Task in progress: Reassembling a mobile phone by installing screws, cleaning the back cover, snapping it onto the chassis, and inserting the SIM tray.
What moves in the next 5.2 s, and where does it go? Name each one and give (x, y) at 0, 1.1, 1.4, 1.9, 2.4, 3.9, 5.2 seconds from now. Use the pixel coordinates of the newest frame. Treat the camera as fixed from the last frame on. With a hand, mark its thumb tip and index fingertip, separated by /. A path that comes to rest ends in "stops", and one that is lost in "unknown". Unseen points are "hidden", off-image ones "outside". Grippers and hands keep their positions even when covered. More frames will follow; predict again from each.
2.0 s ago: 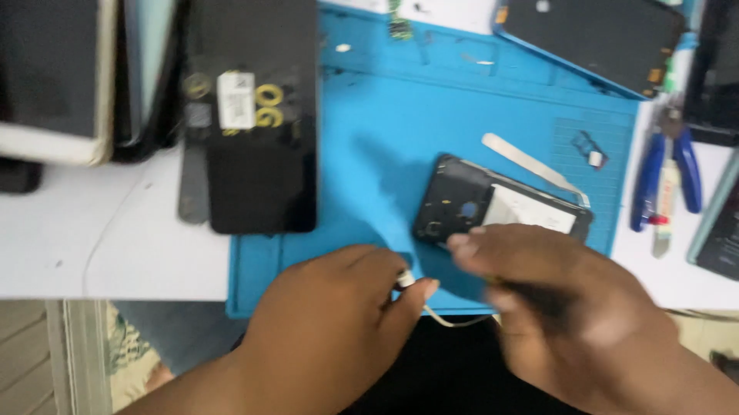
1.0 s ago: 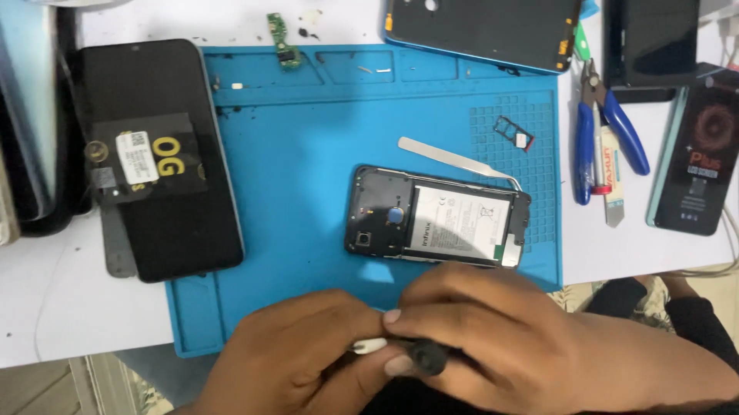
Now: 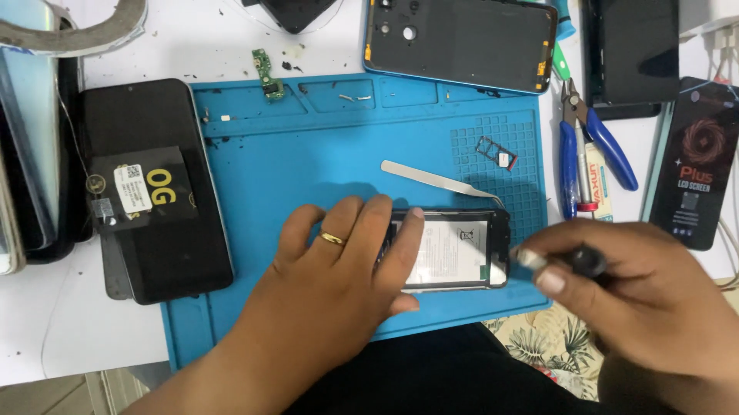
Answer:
opened phone chassis with white battery: (425, 249) (392, 261) (386, 262) (377, 268) (378, 268) (356, 281) (366, 229)
white charging cable: (531, 259) (502, 236) (512, 242) (507, 267) (498, 269) (486, 320) (481, 279)
black and yellow screwdriver: (583, 261) (553, 222) (578, 241) (619, 256) (586, 277) hidden (484, 222)
left hand: (407, 309)/(410, 220) (359, 299)/(348, 218) (356, 303)/(348, 220) (349, 306)/(350, 221) (354, 289)/(359, 226) (351, 339)/(356, 234) (328, 253)/(287, 168)
right hand: (539, 279)/(518, 258) (497, 251)/(490, 260) (515, 254)/(486, 224) (513, 279)/(503, 246) (512, 283)/(490, 258) (438, 324)/(422, 307) (460, 239)/(442, 211)

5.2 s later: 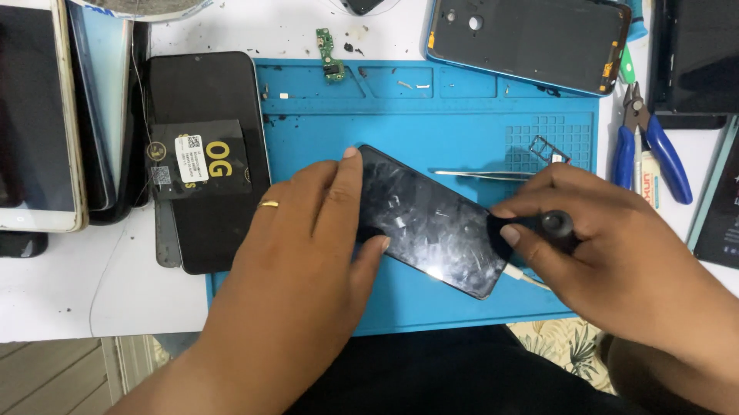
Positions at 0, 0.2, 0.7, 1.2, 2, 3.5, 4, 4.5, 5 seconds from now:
opened phone chassis with white battery: (421, 221) (424, 219) (423, 198) stops
black and yellow screwdriver: (545, 225) (617, 193) (601, 143) (591, 123) (600, 131) stops
SIM tray with white SIM card: (550, 152) (550, 152) (550, 152) (549, 153) (465, 200) (469, 231) (464, 229) stops
left hand: (384, 242)/(356, 154) (382, 241)/(354, 154) (352, 177)/(352, 113) (371, 124)/(368, 141) (432, 214)/(439, 225) (451, 237)/(470, 249) (440, 226)/(453, 246) (437, 230)/(449, 254) (455, 240)/(447, 264)
right hand: (514, 240)/(497, 210) (558, 190)/(553, 165) (603, 151)/(607, 109) (568, 166)/(572, 142) (492, 207)/(497, 199) (475, 243)/(473, 221) (478, 243)/(470, 204) (470, 247)/(463, 214) (475, 244)/(472, 209)

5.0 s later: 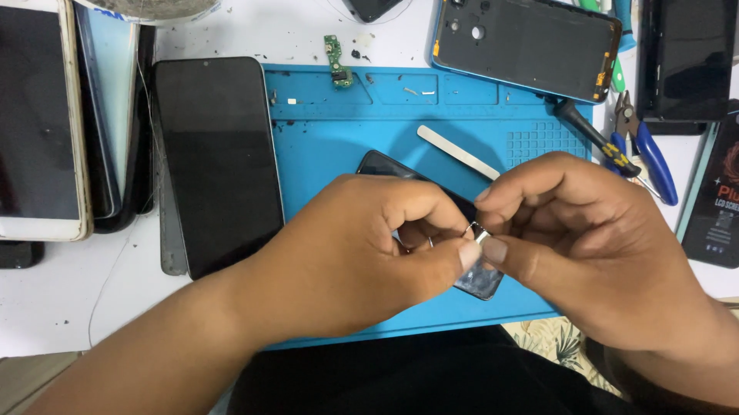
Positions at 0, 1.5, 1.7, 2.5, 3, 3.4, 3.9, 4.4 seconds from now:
left hand: (470, 245)/(461, 268) (477, 250)/(466, 245) (461, 245)/(442, 259) (448, 245)/(426, 268) (472, 245)/(467, 269) (430, 237)/(426, 254) (451, 224)/(455, 257) (454, 215)/(444, 251)
right hand: (485, 248)/(484, 214) (499, 231)/(490, 239) (489, 240)/(478, 244) (480, 244)/(479, 247) (490, 243)/(485, 243) (495, 227)/(468, 232) (479, 223)/(471, 242) (480, 235)/(494, 183)

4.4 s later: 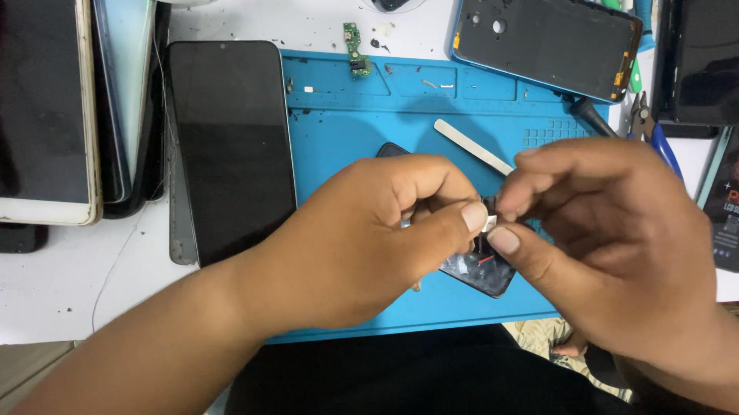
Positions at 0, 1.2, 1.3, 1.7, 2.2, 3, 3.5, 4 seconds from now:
SIM tray with white SIM card: (487, 231) (493, 214) (493, 214) (494, 216) (498, 222) (502, 219) (518, 183) (519, 145)
left hand: (480, 211)/(468, 248) (464, 219)/(474, 216) (468, 222)/(477, 214) (472, 221)/(481, 216) (483, 231)/(485, 231) (484, 231)/(478, 245) (466, 206)/(463, 223) (430, 155)/(428, 167)
right hand: (502, 233)/(520, 180) (518, 221)/(524, 209) (512, 227)/(527, 206) (506, 227)/(536, 199) (495, 230)/(523, 202) (494, 228)/(498, 216) (525, 179)/(523, 168) (528, 145)/(518, 137)

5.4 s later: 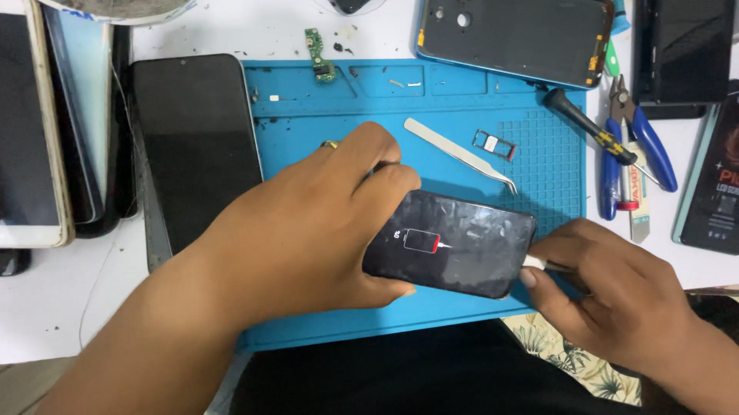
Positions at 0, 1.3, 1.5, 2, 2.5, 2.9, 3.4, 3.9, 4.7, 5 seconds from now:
opened phone chassis with white battery: (436, 242) (404, 193) (343, 197) (332, 181) (312, 185) (305, 214) (338, 227) (343, 305) stops
blue phone back cover: (514, 37) (514, 37) (514, 37) (499, 9) (613, 2) (584, 78) (422, 201) (391, 194) (358, 220) (344, 206)
green and white toothbrush: (612, 58) (612, 58) (612, 58) (612, 58) (612, 58) (612, 58) (612, 58) (612, 58) (612, 58) outside
left hand: (398, 292)/(398, 189) (404, 221)/(313, 43) (341, 127)/(330, 84) (343, 128)/(382, 121) (338, 111)/(391, 106) (346, 164)/(335, 151) (351, 202)/(325, 114) (352, 193)/(321, 110) (332, 121)/(391, 148) (293, 92)/(431, 176)
right hand: (530, 279)/(538, 250) (484, 280)/(488, 213) (474, 276)/(460, 160) (529, 52)/(538, 46) outside (687, 108)/(650, 81) (472, 287)/(480, 268) (424, 286)/(429, 270) (511, 192)/(523, 136) (579, 27)/(603, 18)

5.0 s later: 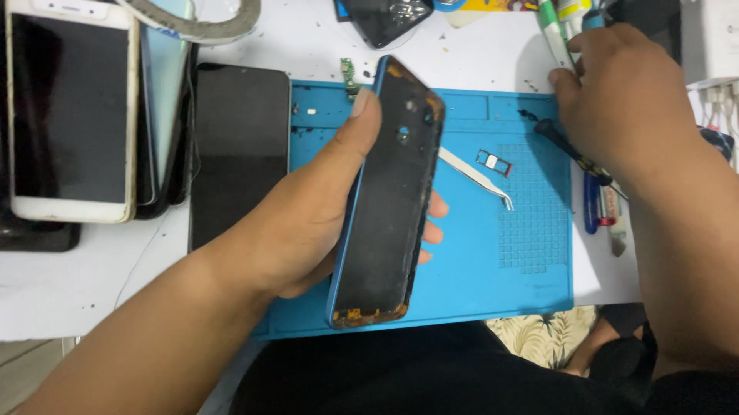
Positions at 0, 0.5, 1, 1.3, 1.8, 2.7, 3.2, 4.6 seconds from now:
blue phone back cover: (387, 194) (379, 186) (377, 185) (379, 184) (380, 165) (365, 146) (365, 142) (383, 192)
green and white toothbrush: (557, 35) (572, 136) (531, 176) (512, 202) (549, 169) (503, 190) (456, 238) (587, 156)
left hand: (362, 100)/(450, 179) (393, 118)/(436, 148) (398, 123)/(436, 164) (396, 123)/(434, 150) (377, 110)/(429, 99) (336, 88)/(415, 109) (332, 82)/(420, 101) (348, 80)/(451, 128)
right hand: (562, 75)/(581, 69) (614, 149)/(589, 108) (590, 176)/(550, 156) (561, 208)/(527, 182) (561, 182)/(551, 188) (527, 213)/(500, 185) (515, 232)/(476, 206) (626, 150)/(630, 169)

